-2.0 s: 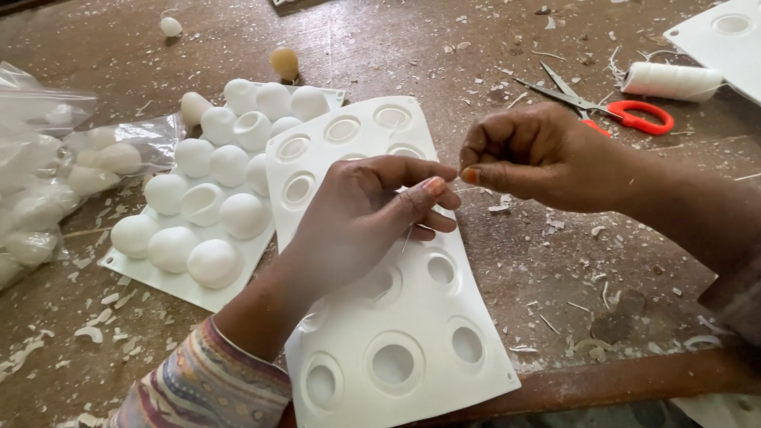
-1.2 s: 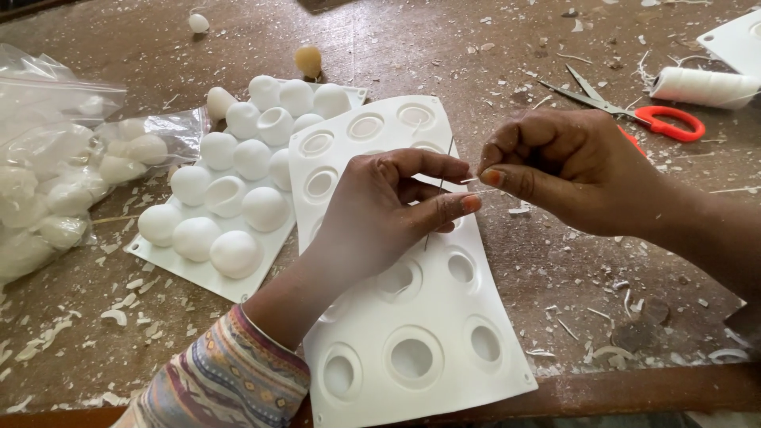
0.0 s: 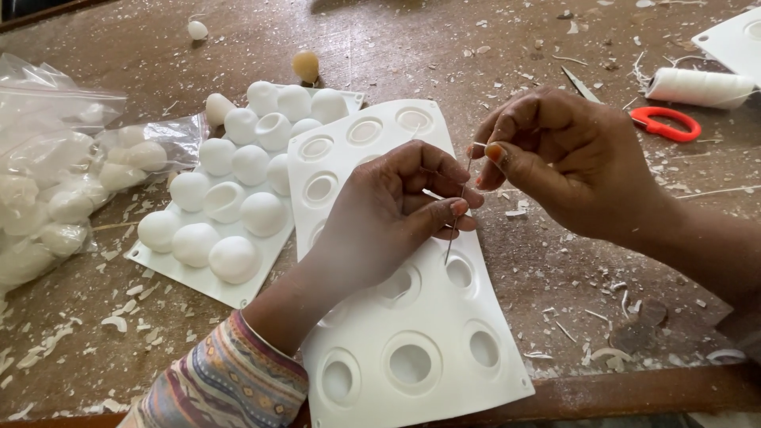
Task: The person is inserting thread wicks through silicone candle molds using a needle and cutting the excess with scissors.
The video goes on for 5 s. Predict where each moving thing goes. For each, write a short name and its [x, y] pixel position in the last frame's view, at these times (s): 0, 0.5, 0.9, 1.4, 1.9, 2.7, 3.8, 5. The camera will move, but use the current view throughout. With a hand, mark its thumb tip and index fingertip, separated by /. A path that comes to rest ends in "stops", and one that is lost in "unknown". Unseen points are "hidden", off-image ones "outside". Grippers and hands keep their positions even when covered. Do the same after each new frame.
white wick thread: [480, 145] [489, 149] [490, 150] [490, 151] [487, 151] [500, 183] [489, 145] [488, 147]
left hand: [455, 204]/[460, 180] [459, 203]/[461, 183] [461, 204]/[463, 184] [461, 205]/[464, 186] [463, 205]/[466, 190] [461, 195]/[463, 197] [465, 207]/[473, 196] [468, 210]/[473, 198]
right hand: [500, 153]/[499, 146] [500, 168]/[500, 157] [502, 169]/[502, 158] [500, 169]/[501, 158] [498, 168]/[497, 156] [481, 199]/[479, 186] [500, 155]/[511, 145] [494, 160]/[506, 148]

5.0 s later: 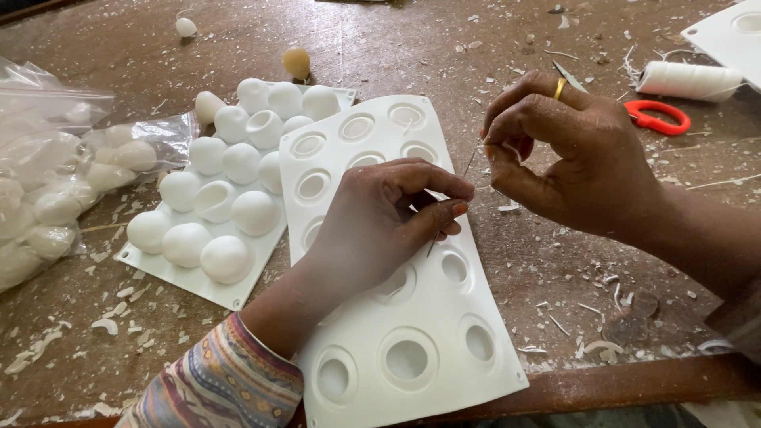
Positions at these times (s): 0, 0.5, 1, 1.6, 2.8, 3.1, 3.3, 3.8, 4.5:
white silicone mold with pointed cavities: [402, 273] [402, 273] [402, 273] [402, 273] [402, 273] [402, 273] [402, 273] [402, 273] [411, 251]
long metal needle: [453, 200] [452, 200] [457, 201] [458, 201] [444, 156] [447, 161] [454, 169] [480, 204] [446, 196]
white wick thread: [482, 143] [480, 147] [493, 159] [491, 160] [482, 138] [481, 149] [489, 166] [525, 222] [553, 219]
left hand: [463, 207]/[467, 194] [462, 207]/[468, 194] [463, 214]/[473, 196] [464, 215]/[474, 198] [417, 171]/[435, 153] [419, 176]/[436, 159] [425, 184]/[444, 166] [387, 126]/[395, 108] [416, 159]/[422, 143]
right hand: [488, 156]/[500, 143] [482, 166]/[489, 141] [501, 158]/[482, 155] [495, 157]/[477, 162] [527, 142]/[503, 142] [520, 111]/[485, 110] [475, 183]/[459, 161] [501, 194]/[491, 205] [496, 187]/[483, 198]

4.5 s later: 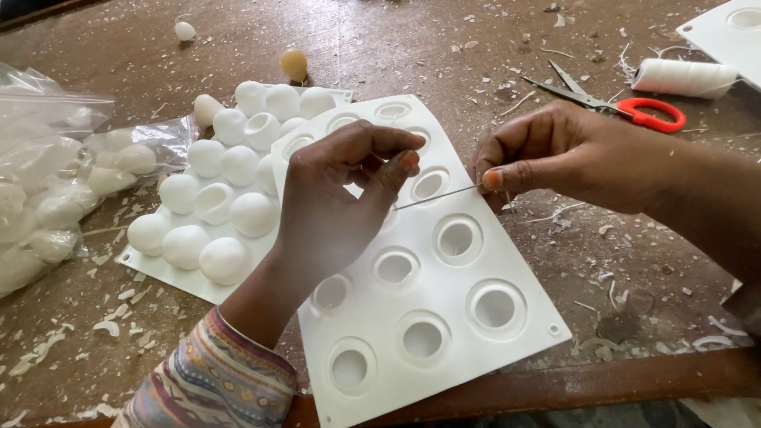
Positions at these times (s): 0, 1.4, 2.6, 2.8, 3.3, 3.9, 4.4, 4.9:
white silicone mold with pointed cavities: [407, 250] [391, 252] [431, 219] [426, 202] [432, 198] [431, 195] [439, 165] [435, 157]
long metal needle: [442, 195] [467, 173] [500, 88] [515, 74] [544, 51] [486, 162] [486, 152] [482, 149]
white wick thread: [549, 216] [531, 188] [571, 104] [585, 91] [604, 92] [533, 115] [552, 94] [551, 93]
left hand: [411, 159]/[417, 143] [423, 159]/[407, 135] [412, 169]/[413, 98] [483, 283]/[446, 102] [411, 157]/[415, 134] [329, 122]/[290, 95] [314, 118]/[270, 75] [300, 111]/[267, 61]
right hand: [493, 186]/[480, 197] [536, 152]/[519, 163] [569, 48]/[563, 59] [584, 26]/[565, 43] [598, 0]/[576, 26] [511, 120]/[504, 121] [515, 113]/[511, 114] [509, 114]/[510, 117]

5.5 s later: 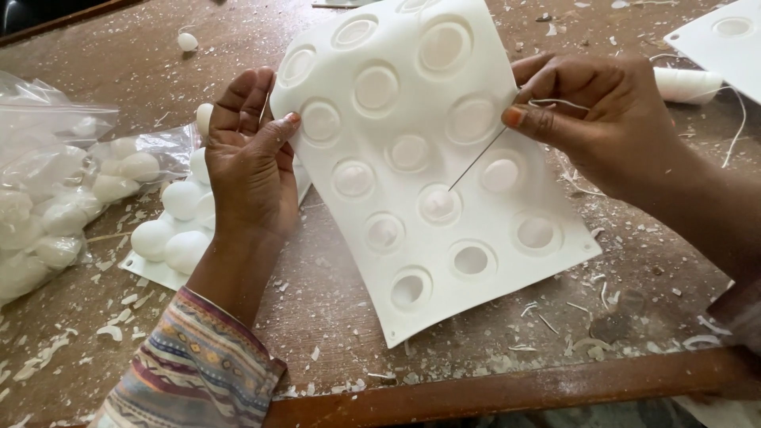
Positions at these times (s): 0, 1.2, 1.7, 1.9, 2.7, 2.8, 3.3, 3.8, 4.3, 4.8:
white silicone mold with pointed cavities: [419, 160] [384, 156] [388, 156] [388, 157] [390, 153] [392, 153] [426, 177] [423, 174] [415, 158] [406, 150]
long metal needle: [480, 155] [460, 161] [465, 150] [471, 148] [476, 144] [477, 145] [486, 117] [484, 120] [503, 67] [477, 158]
white wick thread: [559, 102] [541, 125] [551, 115] [558, 101] [560, 99] [562, 98] [560, 126] [556, 110] [624, 53] [609, 172]
left hand: [289, 120]/[255, 76] [246, 110]/[197, 56] [246, 108]/[195, 47] [237, 103]/[179, 41] [247, 104]/[196, 47] [246, 105]/[196, 50] [383, 162]/[367, 129] [502, 282]/[518, 246] [419, 168]/[398, 87] [448, 182]/[442, 120]
right hand: [513, 123]/[510, 122] [505, 140]/[503, 138] [512, 125]/[514, 123] [533, 115]/[527, 113] [536, 107]/[531, 112] [538, 107]/[533, 112] [530, 89]/[527, 96] [529, 92]/[529, 104] [582, 39]/[574, 59] [544, 163]/[546, 147]

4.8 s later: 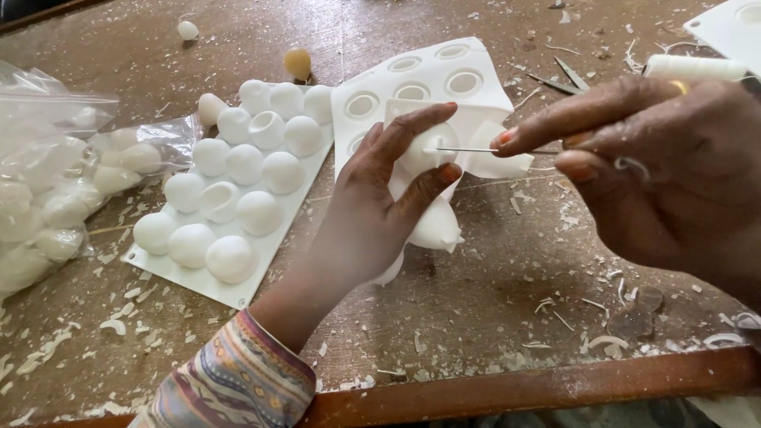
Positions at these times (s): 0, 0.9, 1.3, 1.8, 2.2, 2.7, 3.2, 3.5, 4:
long metal needle: [493, 150] [492, 165] [491, 167] [494, 173] [483, 183] [504, 209] [506, 246] [502, 251] [506, 255]
white wick thread: [633, 166] [603, 203] [595, 209] [581, 212] [721, 169] [564, 255] stops
left hand: [460, 175]/[455, 111] [461, 178]/[454, 111] [463, 180]/[458, 112] [465, 183]/[459, 111] [471, 200]/[472, 118] [481, 210]/[485, 134] [461, 201]/[519, 143] [469, 218]/[491, 121] [500, 250]/[502, 140]
right hand: [565, 156]/[568, 140] [539, 184]/[525, 195] [541, 191]/[514, 193] [531, 203]/[507, 189] [479, 202]/[501, 201] [598, 196]/[539, 137] [524, 158]/[498, 145] [502, 221]/[476, 168] [518, 202]/[496, 178]

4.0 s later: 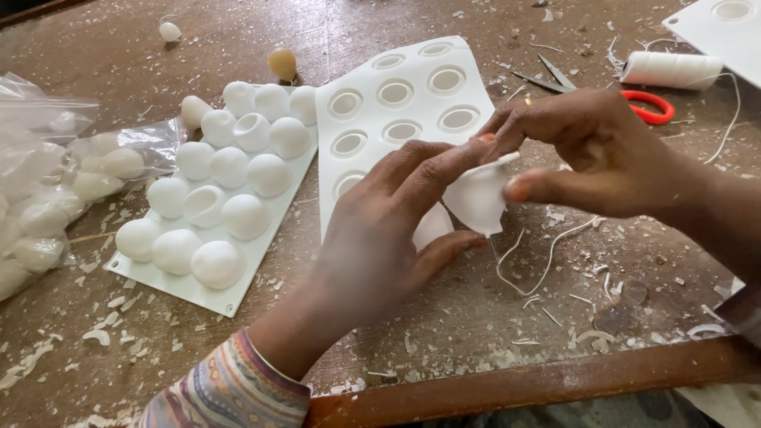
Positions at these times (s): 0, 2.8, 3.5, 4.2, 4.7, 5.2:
white silicone mold with pointed cavities: [407, 136] [424, 174] [434, 171] [433, 168] [424, 166] [421, 161]
long metal needle: [493, 250] [488, 208] [501, 178] [533, 89] [519, 88] hidden
white wick thread: [549, 256] [573, 273] [564, 278] [525, 181] [558, 238] [545, 252]
left hand: [488, 244]/[487, 134] outside [499, 288]/[515, 244] [482, 271]/[510, 237] [475, 264]/[477, 232] [466, 218]/[457, 206]
right hand: [505, 196]/[482, 172] [485, 182]/[495, 182] [491, 155]/[499, 154] [534, 74]/[523, 85] [540, 103]/[543, 119] [557, 283]/[548, 275]

